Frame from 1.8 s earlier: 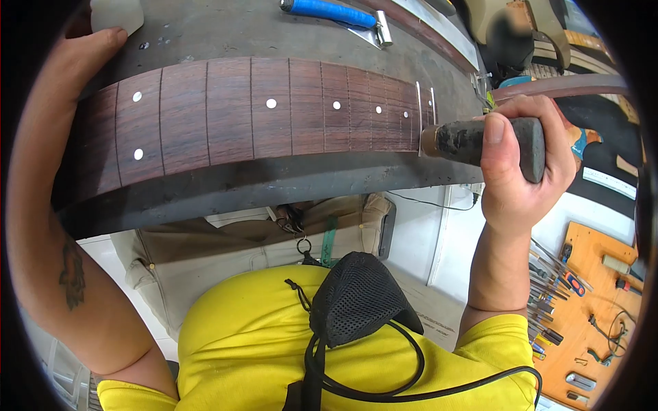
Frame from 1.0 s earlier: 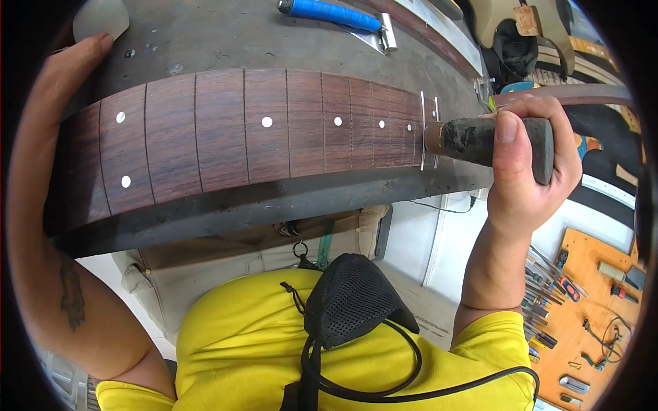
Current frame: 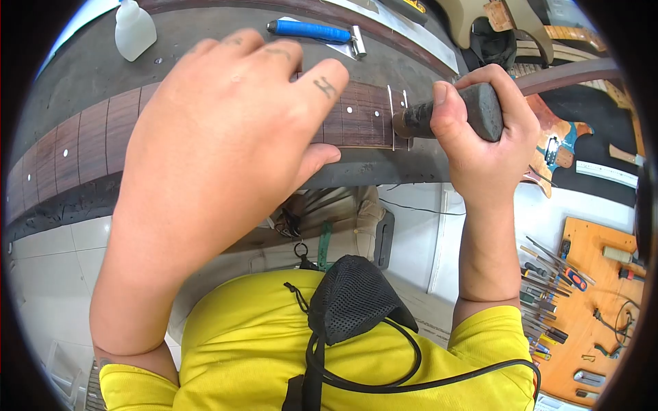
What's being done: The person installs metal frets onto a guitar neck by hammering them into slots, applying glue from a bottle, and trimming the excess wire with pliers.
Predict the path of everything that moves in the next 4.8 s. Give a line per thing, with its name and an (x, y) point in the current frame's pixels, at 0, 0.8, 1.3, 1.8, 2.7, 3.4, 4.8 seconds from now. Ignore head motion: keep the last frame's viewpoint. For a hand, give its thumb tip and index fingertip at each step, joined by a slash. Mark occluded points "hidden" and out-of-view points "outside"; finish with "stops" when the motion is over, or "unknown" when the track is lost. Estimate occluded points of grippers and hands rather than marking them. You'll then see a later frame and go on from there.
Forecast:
black mallet with brass face: (458, 115) (439, 134) (439, 135) (441, 146) (435, 144) (474, 121) (502, 165)
blue-handled fret setter with metal head: (317, 32) (317, 32) (317, 32) (317, 32) (317, 32) (345, 39) (392, 133)
left hand: (306, 127)/(325, 73) (302, 138)/(314, 87) stops
right hand: (428, 89)/(460, 97) (443, 104)/(466, 113) (444, 107)/(466, 109) (446, 115)/(467, 125) (438, 117)/(466, 123) (468, 134)/(481, 111) (484, 222)/(515, 164)

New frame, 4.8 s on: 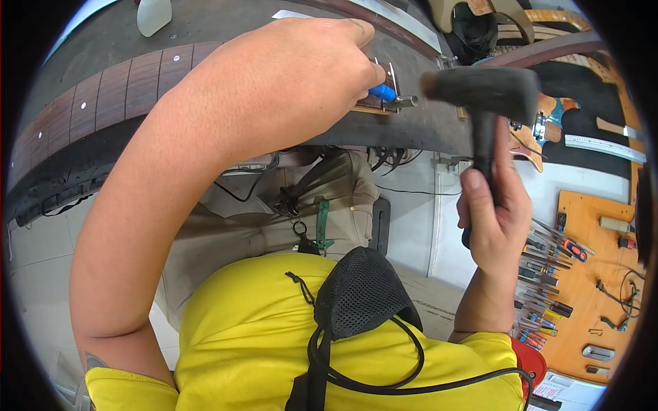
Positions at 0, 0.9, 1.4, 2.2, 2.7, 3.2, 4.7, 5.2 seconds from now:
black mallet with brass face: (483, 115) (489, 102) (484, 96) (493, 85) (451, 102) (449, 103) (501, 106) (474, 87)
blue-handled fret setter with metal head: (378, 90) (382, 84) (378, 75) (359, 24) (355, 13) (353, 45) (351, 38) (357, 53)
left hand: (354, 81)/(364, 66) (346, 74)/(360, 60) (351, 70)/(363, 52) (365, 23)/(349, 17) (365, 21)/(352, 12) (353, 48)/(354, 27) (368, 39)/(348, 32) (369, 58)/(358, 43)
right hand: (474, 168)/(496, 115) (468, 151)/(492, 98) (466, 145)/(489, 93) (478, 126)/(498, 80) (450, 115)/(453, 97) (449, 115)/(452, 95) (492, 144)/(505, 99) (472, 120)/(483, 68)

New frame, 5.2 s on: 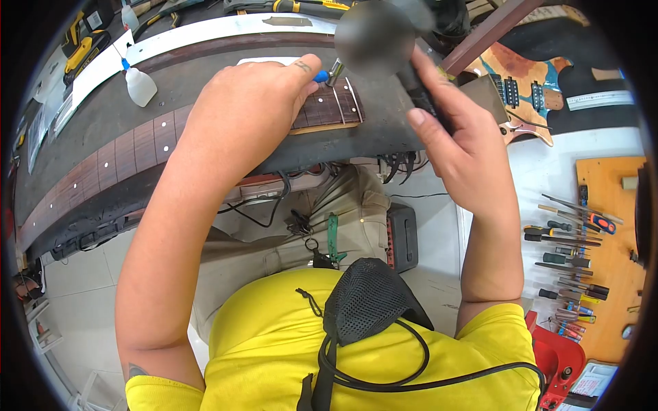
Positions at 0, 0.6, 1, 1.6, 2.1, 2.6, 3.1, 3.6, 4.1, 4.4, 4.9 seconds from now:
black mallet with brass face: (409, 74) (403, 71) (404, 84) (411, 90) (425, 82) (367, 68) (377, 71) (395, 83) (423, 80) (400, 83) (385, 74)
blue-handled fret setter with metal head: (320, 76) (328, 86) (332, 96) (326, 88) (269, 55) (281, 58) stops
left hand: (310, 82)/(298, 73) (311, 95)/(300, 83) (309, 104)/(303, 91) (312, 98)/(303, 85) (261, 61)/(259, 50) (251, 72)/(253, 49) (249, 80)/(254, 53) (251, 83)/(260, 55) (252, 85)/(262, 61) (255, 83)/(266, 62) (261, 81)/(269, 66)
right hand: (416, 108)/(414, 52) (411, 122)/(415, 65) (412, 138)/(419, 84) (411, 148)/(422, 91) (425, 119)/(433, 81) (395, 115)/(382, 65) (396, 122)/(389, 76) (407, 127)/(411, 81) (426, 112)/(436, 77) (411, 111)/(416, 80) (352, 131)/(357, 96)

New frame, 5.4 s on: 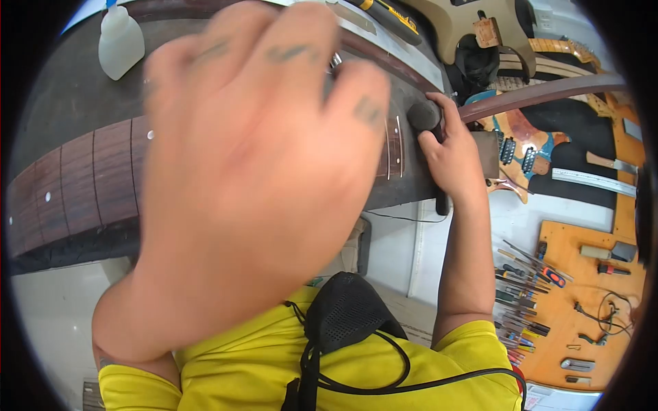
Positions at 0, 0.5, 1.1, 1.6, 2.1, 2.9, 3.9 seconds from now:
black mallet with brass face: (432, 123) (448, 187) (423, 187) (430, 194) (428, 190) (427, 180) (431, 118)
left hand: (306, 117)/(354, 77) (250, 156)/(261, 120) (246, 140)/(264, 118) (280, 111)/(295, 91) (262, 141)/(271, 122) (253, 153)/(262, 133) (251, 160)/(258, 132)
right hand: (429, 130)/(433, 99) (464, 177)/(467, 147) (414, 191)/(426, 160) (410, 200)/(420, 171) (410, 195)/(418, 171) (410, 185)/(417, 165) (424, 102)/(415, 98)

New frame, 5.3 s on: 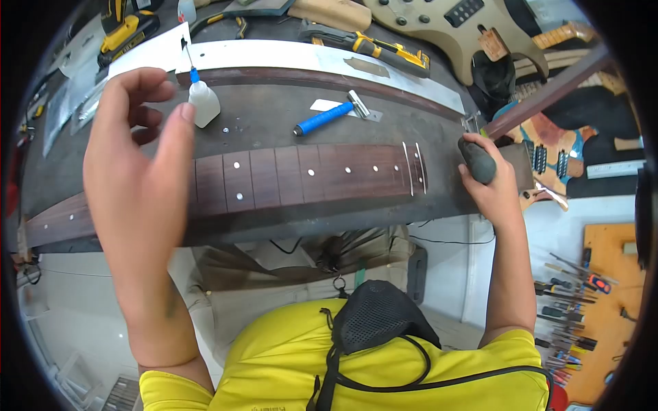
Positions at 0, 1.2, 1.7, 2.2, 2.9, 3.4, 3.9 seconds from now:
white glue bottle with blue nozzle: (204, 103) (363, 123) (359, 127) (359, 124) (351, 111) (355, 106) (343, 99)
left hand: (191, 117)/(178, 90) (364, 114)/(362, 88) (365, 119)/(353, 89) (365, 116)/(355, 88) (356, 100)/(348, 77) (360, 96)/(353, 72) (348, 86)/(336, 67)
right hand: (462, 166)/(466, 137) (451, 191)/(465, 175) stops

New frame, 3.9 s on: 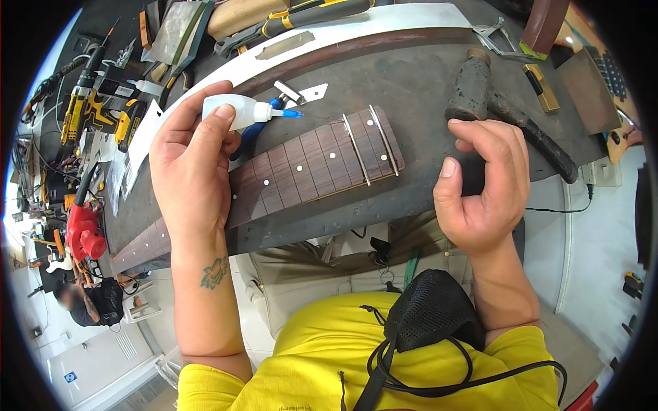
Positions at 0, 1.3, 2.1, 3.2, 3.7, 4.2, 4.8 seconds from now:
white glue bottle with blue nozzle: (237, 112) (337, 66) (339, 69) (319, 48) (314, 41) (304, 34) (270, 9)
left hand: (219, 106)/(224, 84) (332, 45)/(344, 29) (334, 48)/(346, 32) (313, 25)/(325, 15) (306, 18)/(318, 8) (294, 15)/(307, 6) outside

